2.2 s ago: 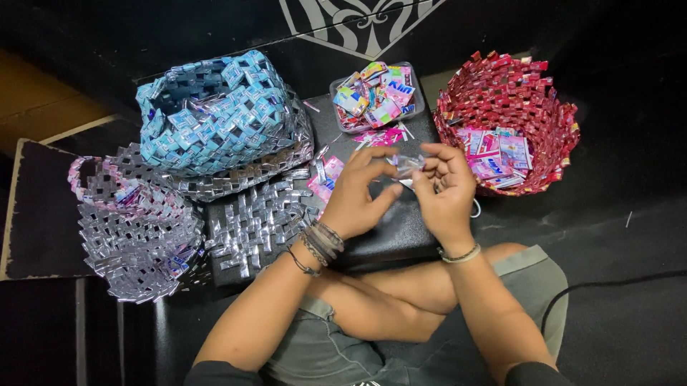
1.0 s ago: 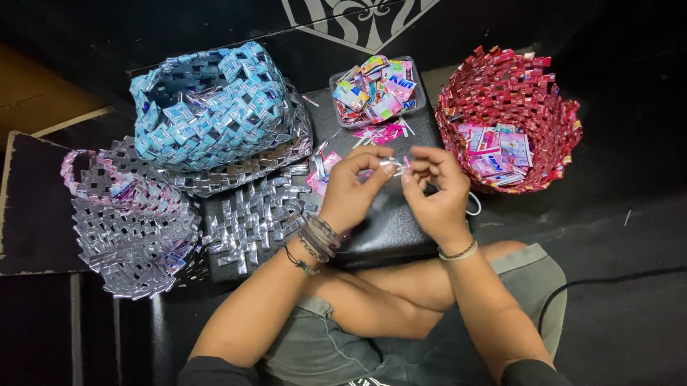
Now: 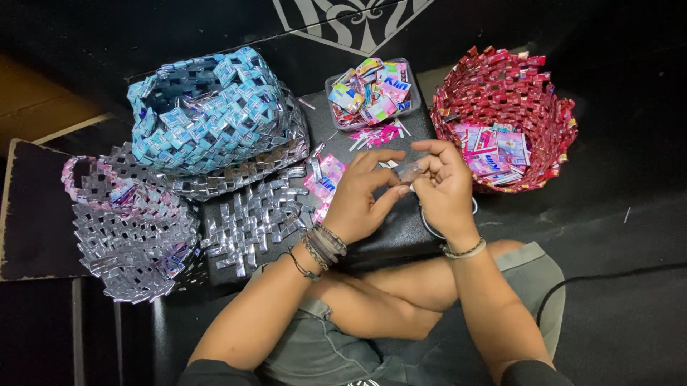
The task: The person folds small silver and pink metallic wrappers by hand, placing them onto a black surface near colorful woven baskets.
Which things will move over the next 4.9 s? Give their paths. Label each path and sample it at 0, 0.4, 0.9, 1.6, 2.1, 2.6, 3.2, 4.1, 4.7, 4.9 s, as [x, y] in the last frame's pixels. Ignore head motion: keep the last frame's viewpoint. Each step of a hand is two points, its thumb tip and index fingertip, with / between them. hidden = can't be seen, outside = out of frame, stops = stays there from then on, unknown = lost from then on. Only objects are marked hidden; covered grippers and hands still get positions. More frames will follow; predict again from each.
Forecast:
silver and pink metallic wrapper: [407, 173] [400, 168] [394, 167] [397, 167] [394, 165] [388, 162] [387, 168] [390, 170] [389, 170] [378, 162]
left hand: [407, 187]/[397, 193] [403, 180]/[390, 189] [388, 168]/[383, 180] [394, 171]/[388, 179] [386, 166]/[386, 176] [385, 169]/[380, 176] [379, 166]/[380, 174] [385, 173]/[379, 183] [381, 168]/[380, 179] [371, 162]/[371, 172]
right hand: [419, 179]/[417, 144] [407, 177]/[410, 144] [394, 180]/[402, 146] [404, 176]/[409, 142] [398, 178]/[402, 147] [414, 177]/[413, 147] [396, 185]/[405, 147] [404, 174]/[413, 139] [403, 170]/[410, 146] [417, 165]/[417, 149]

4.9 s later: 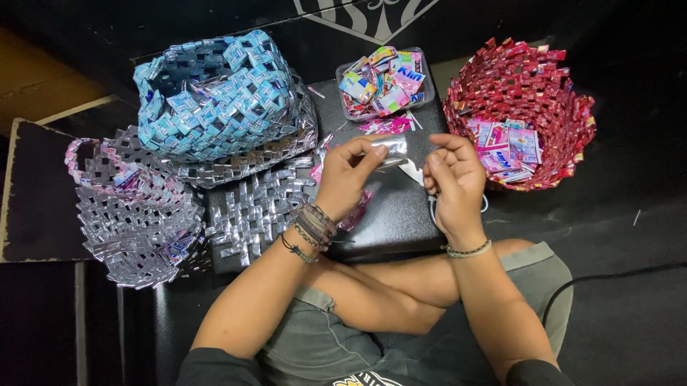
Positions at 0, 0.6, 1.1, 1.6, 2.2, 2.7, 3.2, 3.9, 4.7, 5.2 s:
silver and pink metallic wrapper: [391, 151] [402, 163] [398, 168] [404, 170] [414, 167] [411, 173] [411, 169] [416, 172] [413, 171] [408, 177]
left hand: [383, 151]/[383, 162] [408, 179]/[400, 126] [401, 170]/[405, 161] [397, 165]/[400, 163] [401, 167]/[404, 160] [402, 170]/[403, 161] [405, 172]/[401, 156] [409, 174]/[401, 162] [398, 164]/[399, 156] [391, 167]/[401, 154]
right hand: [431, 155]/[432, 139] [413, 174]/[418, 178] [406, 175]/[410, 176] [408, 172]/[416, 175] [413, 165]/[417, 146] [421, 166]/[418, 156] [419, 165]/[414, 155] [428, 161]/[419, 151] [434, 166]/[425, 150] [425, 176]/[418, 168]

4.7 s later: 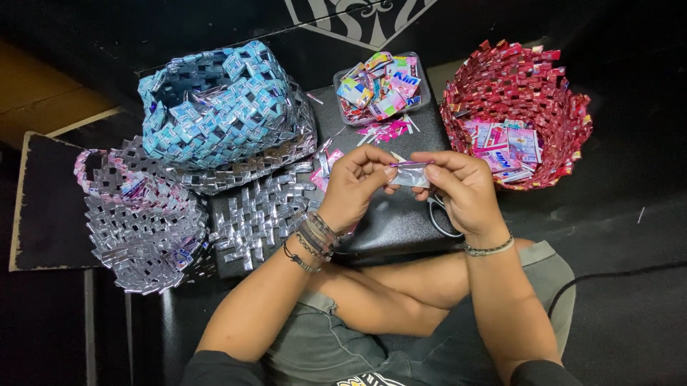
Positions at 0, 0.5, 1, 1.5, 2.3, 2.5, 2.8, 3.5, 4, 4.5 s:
right hand: [429, 170]/[420, 154] [420, 179]/[414, 172] [422, 176]/[411, 161] [412, 171]/[412, 170] [420, 163]/[420, 164] [424, 161]/[421, 164] [418, 160]/[416, 160] [417, 160]/[415, 171] [423, 161]/[418, 171] [411, 165]/[411, 171]

